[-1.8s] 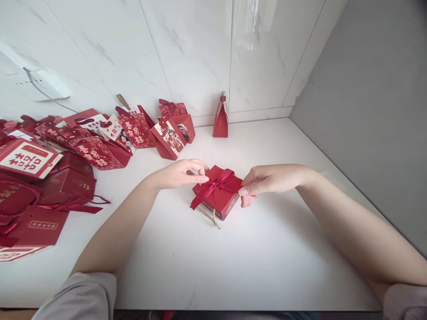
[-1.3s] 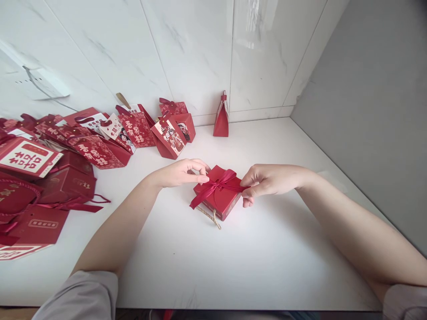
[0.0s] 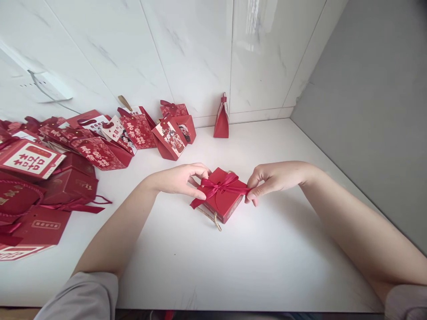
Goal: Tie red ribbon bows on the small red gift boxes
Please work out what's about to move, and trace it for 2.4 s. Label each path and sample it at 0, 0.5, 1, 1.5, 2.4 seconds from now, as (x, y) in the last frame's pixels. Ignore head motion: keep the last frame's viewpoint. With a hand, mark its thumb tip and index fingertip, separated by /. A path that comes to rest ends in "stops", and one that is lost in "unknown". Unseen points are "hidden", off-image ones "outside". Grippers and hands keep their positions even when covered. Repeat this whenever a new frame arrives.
left hand: (206, 199)/(207, 189) (208, 193)/(209, 191) (211, 187)/(209, 191) (213, 182)/(203, 190) (213, 183)/(214, 173)
right hand: (254, 202)/(258, 207) (236, 181)/(222, 165) (227, 194)/(225, 194) (228, 197)/(227, 197) (229, 198)/(220, 176)

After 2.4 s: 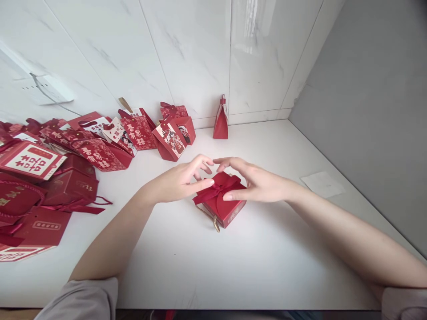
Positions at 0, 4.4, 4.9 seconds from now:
red gift box with ribbon bow and gold rope handles: (221, 199) (212, 163) (219, 160)
left hand: (212, 182)/(213, 173) (201, 163)/(210, 161) (206, 172)/(215, 156)
right hand: (229, 197)/(220, 175) (225, 175)/(223, 151) (232, 168)/(222, 152)

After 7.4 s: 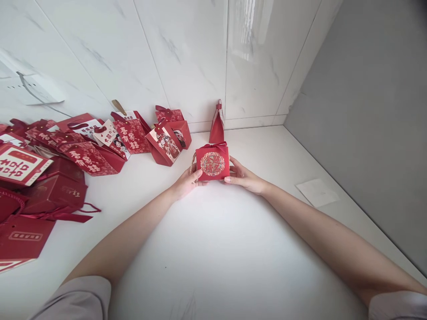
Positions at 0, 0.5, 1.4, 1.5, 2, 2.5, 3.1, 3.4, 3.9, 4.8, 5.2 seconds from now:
red gift box with ribbon bow and gold rope handles: (213, 163) (213, 162) (204, 155) (205, 157) (208, 162) (208, 161) (212, 159) (216, 163) (213, 165) (202, 157) (192, 154)
left hand: (202, 170)/(207, 162) (202, 170)/(208, 163) (185, 159)/(208, 166) (186, 161)/(209, 169) (184, 157)/(214, 175) (186, 157)/(213, 175) (191, 165)/(214, 174) (193, 163)/(206, 161) (200, 171)/(209, 161) (187, 158)/(206, 164) (177, 158)/(202, 161)
right hand: (226, 179)/(223, 154) (225, 179)/(224, 154) (227, 173)/(219, 165) (226, 176)/(217, 171) (228, 179)/(217, 179) (231, 165)/(218, 177) (231, 175)/(216, 171) (228, 181)/(219, 160) (226, 182)/(220, 158) (227, 176)/(219, 165) (227, 170)/(217, 175)

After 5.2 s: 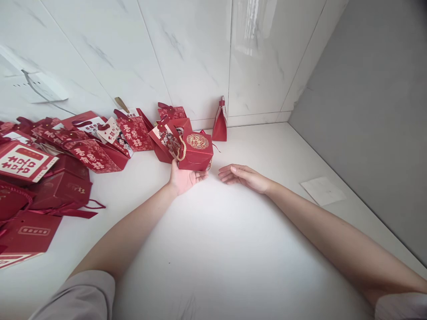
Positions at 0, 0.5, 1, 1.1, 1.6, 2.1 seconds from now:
red gift box with ribbon bow and gold rope handles: (195, 151) (202, 151) (212, 171) (213, 175) (219, 171) (211, 187)
left hand: (180, 156)/(204, 159) (189, 155)/(206, 159) (185, 156)/(198, 161) (189, 158)/(196, 161) (180, 178)/(178, 180) (163, 182)/(170, 166)
right hand: (230, 168)/(220, 172) (231, 169)/(221, 169) (233, 166)/(231, 161) (239, 161)/(238, 157) (261, 144)/(261, 139) (250, 151)/(244, 150)

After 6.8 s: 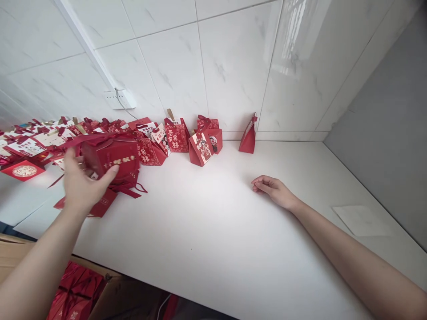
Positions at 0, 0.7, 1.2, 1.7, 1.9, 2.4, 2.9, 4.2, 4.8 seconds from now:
red gift box with ribbon bow and dark red cord handles: (112, 160) (249, 197) (260, 210) (265, 216) (251, 188) (249, 175) (252, 187) (256, 187) (256, 187)
left hand: (134, 170)/(92, 149) (217, 178)/(224, 170) (240, 220)/(259, 181) (249, 229)/(262, 189) (246, 200)/(246, 168) (246, 189)/(239, 158) (240, 203)/(246, 175) (236, 187)/(231, 195) (236, 188)/(232, 196)
right hand: (257, 183)/(254, 186) (272, 167)/(265, 179) (277, 163)/(266, 176) (276, 163)/(266, 175) (280, 163)/(263, 167) (265, 174)/(258, 161) (275, 167)/(260, 167) (278, 168)/(276, 180) (278, 169)/(270, 180)

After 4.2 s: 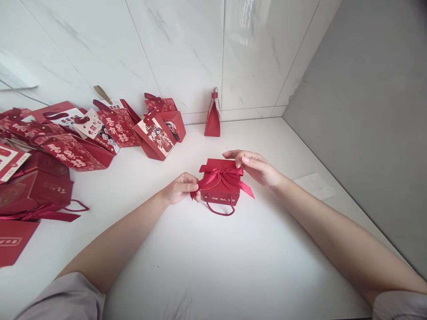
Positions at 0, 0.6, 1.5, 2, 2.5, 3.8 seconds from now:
red gift box with ribbon bow and dark red cord handles: (221, 182) (221, 183) (222, 182) (226, 185) (227, 186) (227, 192)
left hand: (199, 187)/(196, 196) (199, 188)/(197, 196) (200, 189)/(197, 197) (198, 191)/(192, 198) (198, 196)/(188, 201) (205, 207)/(203, 210)
right hand: (242, 157)/(241, 170) (241, 158)/(235, 171) (238, 165)/(245, 175) stops

